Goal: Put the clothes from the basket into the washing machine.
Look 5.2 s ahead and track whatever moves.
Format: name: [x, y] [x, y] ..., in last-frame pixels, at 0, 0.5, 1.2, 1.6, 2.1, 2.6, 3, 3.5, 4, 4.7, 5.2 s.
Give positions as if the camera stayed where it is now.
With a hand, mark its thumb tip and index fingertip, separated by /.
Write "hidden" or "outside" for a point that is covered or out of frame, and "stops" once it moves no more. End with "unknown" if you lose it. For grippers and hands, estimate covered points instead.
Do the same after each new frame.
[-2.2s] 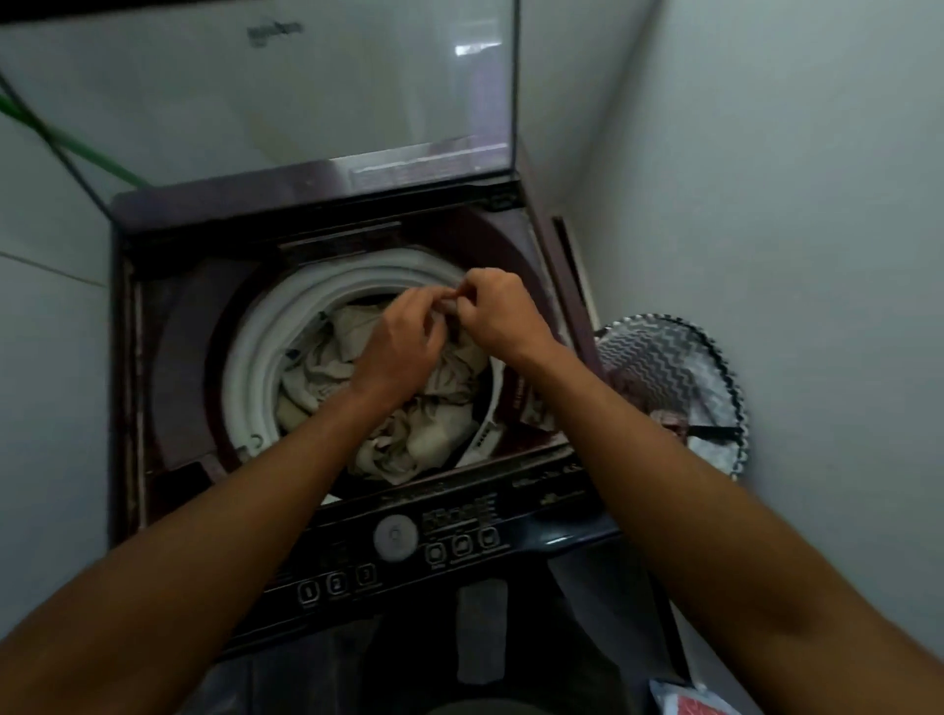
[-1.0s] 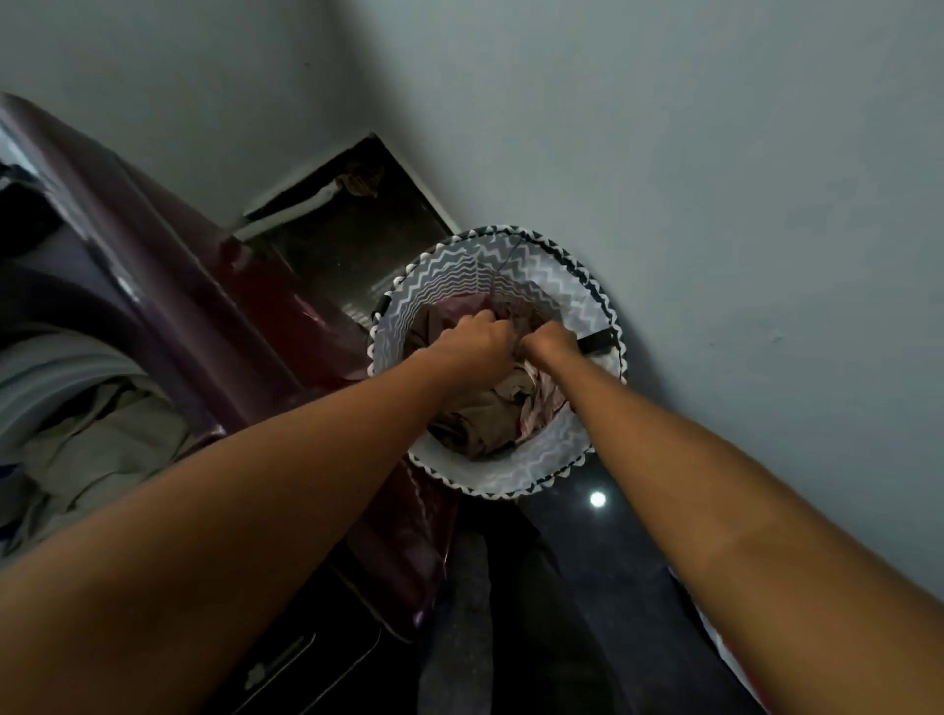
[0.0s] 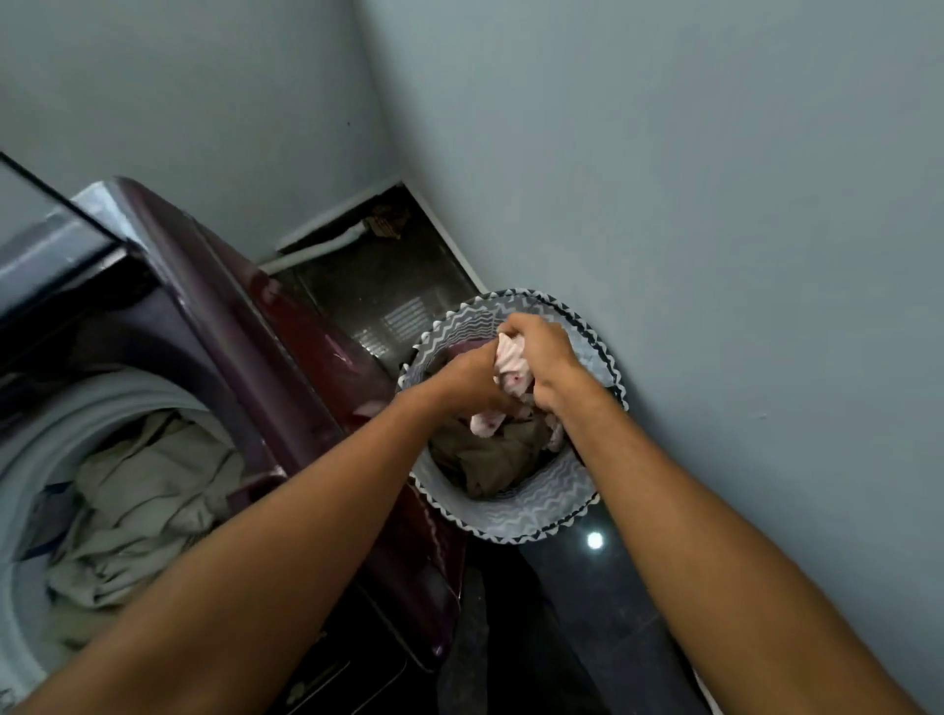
pink striped floral garment: [510, 380] [431, 376] [24, 529] outside [195, 486] [255, 484] [304, 455] [236, 448] [86, 464] [181, 539] [156, 519]
left hand: [522, 413]/[515, 360] [420, 332]/[425, 295] [84, 450]/[34, 391] outside [86, 608]/[25, 522] [206, 488]/[194, 420] [291, 456]/[244, 368] [228, 465]/[179, 424] outside [86, 551]/[62, 508] [233, 444]/[168, 382]
right hand: [501, 332]/[495, 346] [466, 325]/[449, 318] [21, 391]/[100, 411] outside [47, 565]/[36, 569] [218, 425]/[211, 371] [222, 436]/[321, 382] [202, 424]/[201, 396] outside [67, 490]/[79, 433] [222, 395]/[245, 341]

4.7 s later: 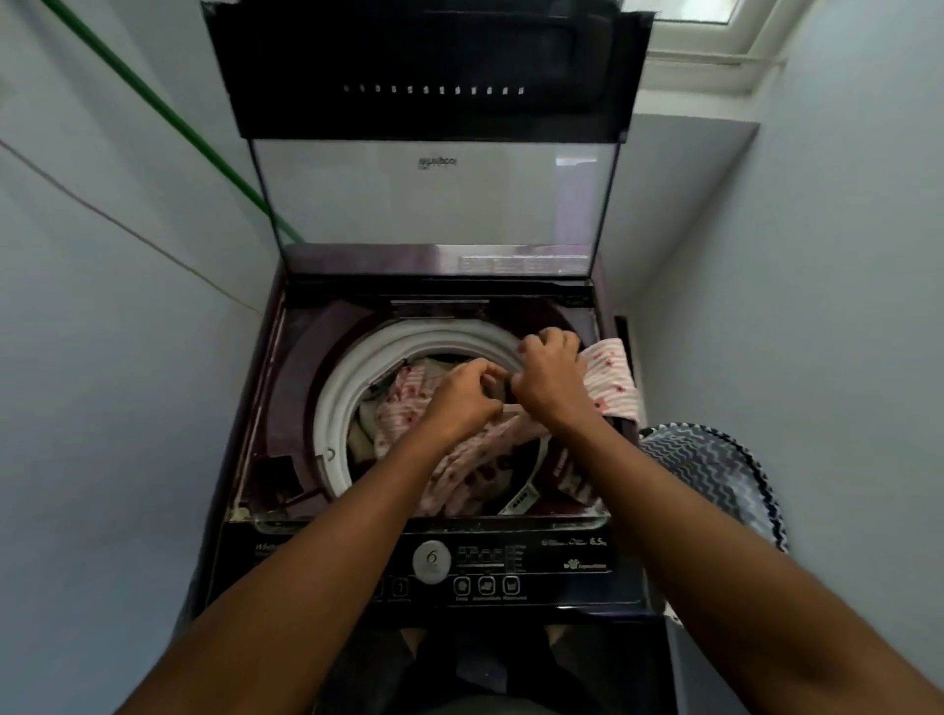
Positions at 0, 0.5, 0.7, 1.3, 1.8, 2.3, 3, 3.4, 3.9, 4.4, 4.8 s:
pink striped floral garment: [487, 439] [464, 420] [454, 420] [455, 446] [448, 449] [429, 411] stops
large taupe-brown garment: [654, 544] [654, 544] [654, 544] [654, 544] [654, 544] [654, 544] [654, 544] [654, 544] [646, 521] [701, 507] [774, 432]
left hand: [502, 409]/[504, 381] [603, 410]/[580, 357] [598, 403]/[568, 343] [472, 367]/[473, 334] [455, 388]/[450, 370] [540, 377]/[545, 358] [695, 421]/[708, 412] [687, 481]/[687, 475] [645, 503]/[640, 490] [694, 512]/[690, 451] [746, 407]/[740, 373]
right hand: [511, 375]/[526, 352] [602, 381]/[620, 363] [601, 358]/[601, 362] [476, 351]/[477, 353] [462, 387]/[456, 376] [553, 362]/[553, 361] [734, 433]/[723, 429] [699, 494]/[692, 502] [634, 517]/[634, 521] [707, 454]/[711, 452] [771, 340]/[781, 343]

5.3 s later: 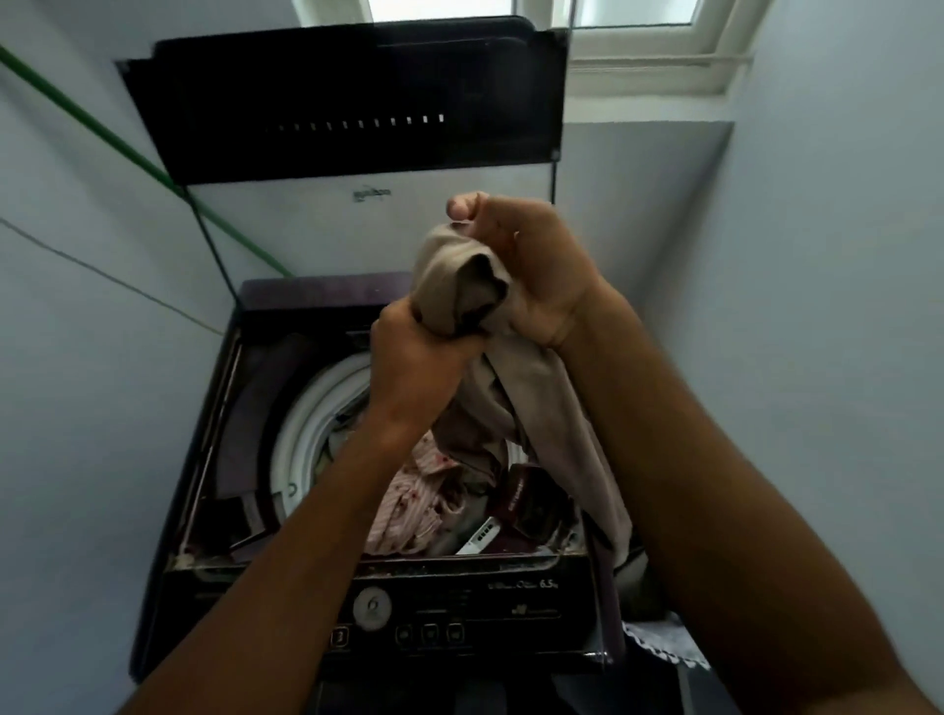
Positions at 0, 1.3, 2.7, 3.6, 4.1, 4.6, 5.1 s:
large taupe-brown garment: [501, 369] [545, 447] [475, 465] [498, 464] [495, 478] [462, 455] [490, 447]
left hand: [487, 330]/[462, 322] [589, 510]/[615, 394] [396, 474]/[397, 427] [578, 509]/[599, 415] [532, 429]/[539, 359] [403, 409]/[385, 350] [395, 452]/[395, 412]
right hand: [460, 235]/[454, 225] [585, 488]/[607, 389] [406, 457]/[410, 438] [583, 508]/[596, 439] [525, 414]/[532, 396] [400, 405]/[407, 378] [397, 437]/[398, 432]

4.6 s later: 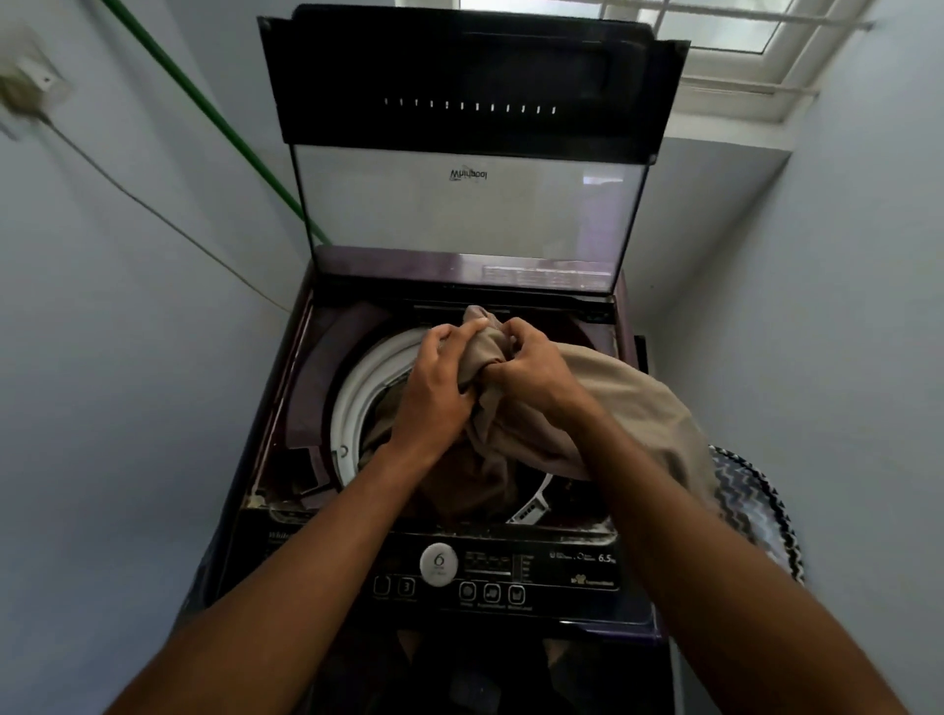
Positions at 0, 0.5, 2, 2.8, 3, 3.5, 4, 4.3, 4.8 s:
large taupe-brown garment: [546, 427] [559, 427] [572, 407] [495, 436] [480, 435] [456, 458] [450, 465] [452, 464] [473, 458]
left hand: [484, 381]/[477, 322] [461, 424]/[462, 386] [601, 398]/[623, 349] [445, 419]/[447, 401] [465, 434]/[454, 405] [454, 456]/[453, 394] [446, 446]/[452, 409] [448, 450]/[454, 435] [478, 391]/[480, 379]
right hand: [485, 375]/[492, 351] [467, 408]/[464, 405] [625, 407]/[616, 354] [443, 422]/[483, 371] [454, 441]/[502, 383] [441, 439]/[486, 400] [455, 421]/[490, 411] [465, 460]/[496, 443] [501, 388]/[512, 382]

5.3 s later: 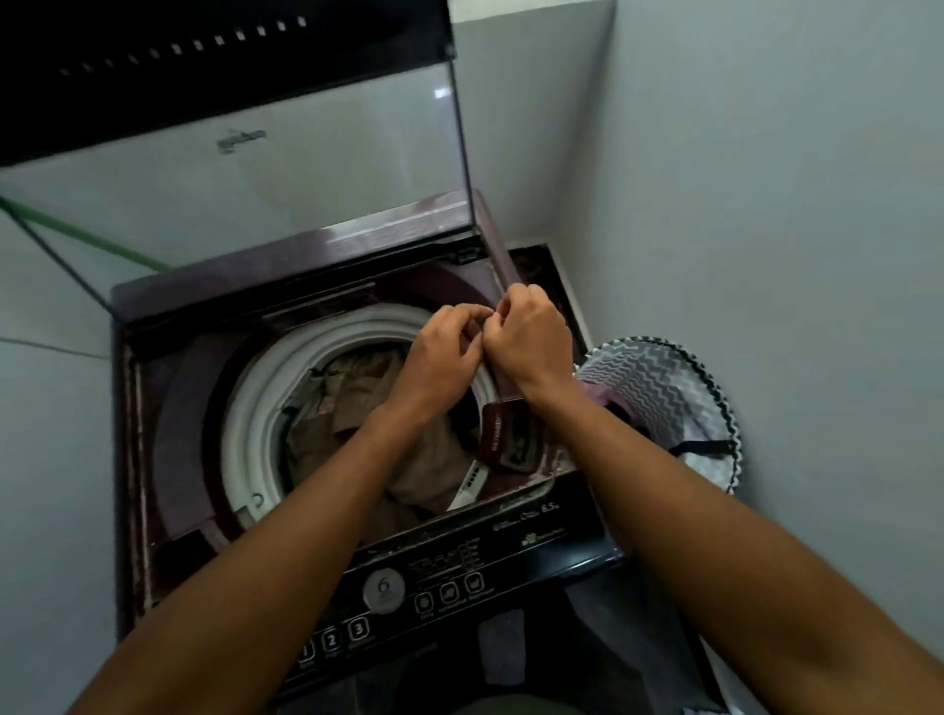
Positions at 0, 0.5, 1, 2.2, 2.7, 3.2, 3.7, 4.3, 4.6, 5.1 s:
khaki garment with orange patch: hidden [612, 473] [612, 473] [625, 438] [661, 379] [628, 321] [508, 321] [375, 403] [394, 401] [382, 406]
left hand: [483, 338]/[490, 318] [616, 337]/[625, 322] [626, 415]/[616, 396] [615, 435]/[599, 412] [653, 365]/[641, 363] [623, 272]/[613, 296] [481, 290]/[462, 279] [369, 408]/[352, 373] [396, 375]/[385, 351] [391, 405]/[377, 379]
right hand: [500, 311]/[506, 312] [655, 349]/[653, 348] [646, 403]/[646, 408] [617, 407]/[618, 416] [661, 345]/[656, 347] [648, 346]/[615, 333] [477, 300]/[468, 302] [393, 393]/[382, 394] [421, 359]/[409, 352] [423, 394]/[413, 378]

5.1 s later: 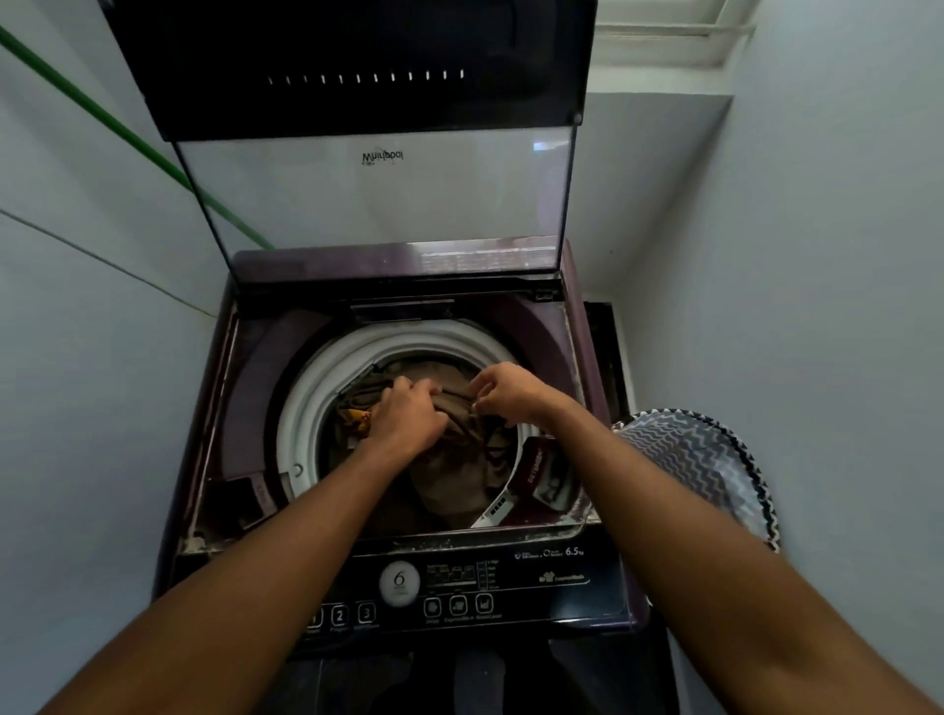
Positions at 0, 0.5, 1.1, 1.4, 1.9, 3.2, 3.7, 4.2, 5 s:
khaki garment with orange patch: [440, 410] [395, 413] [412, 400] [429, 403] stops
dark navy garment: [652, 530] [652, 530] [652, 530] [652, 530] [652, 530] [652, 530] [635, 515] [649, 497] [732, 415]
left hand: [444, 413]/[436, 386] [392, 446]/[402, 407] [406, 401]/[410, 382] [443, 381]/[451, 363] [585, 372]/[594, 361] [637, 480]/[642, 466] [621, 486]/[630, 468] [633, 481]/[647, 464] [708, 453]/[728, 378]
right hand: [475, 410]/[469, 394] [412, 443]/[407, 407] [429, 408]/[431, 402] [473, 379]/[472, 377] [610, 368]/[606, 363] [659, 503]/[661, 511] [643, 525]/[653, 526] [668, 473]/[676, 480] [749, 394]/[755, 386]

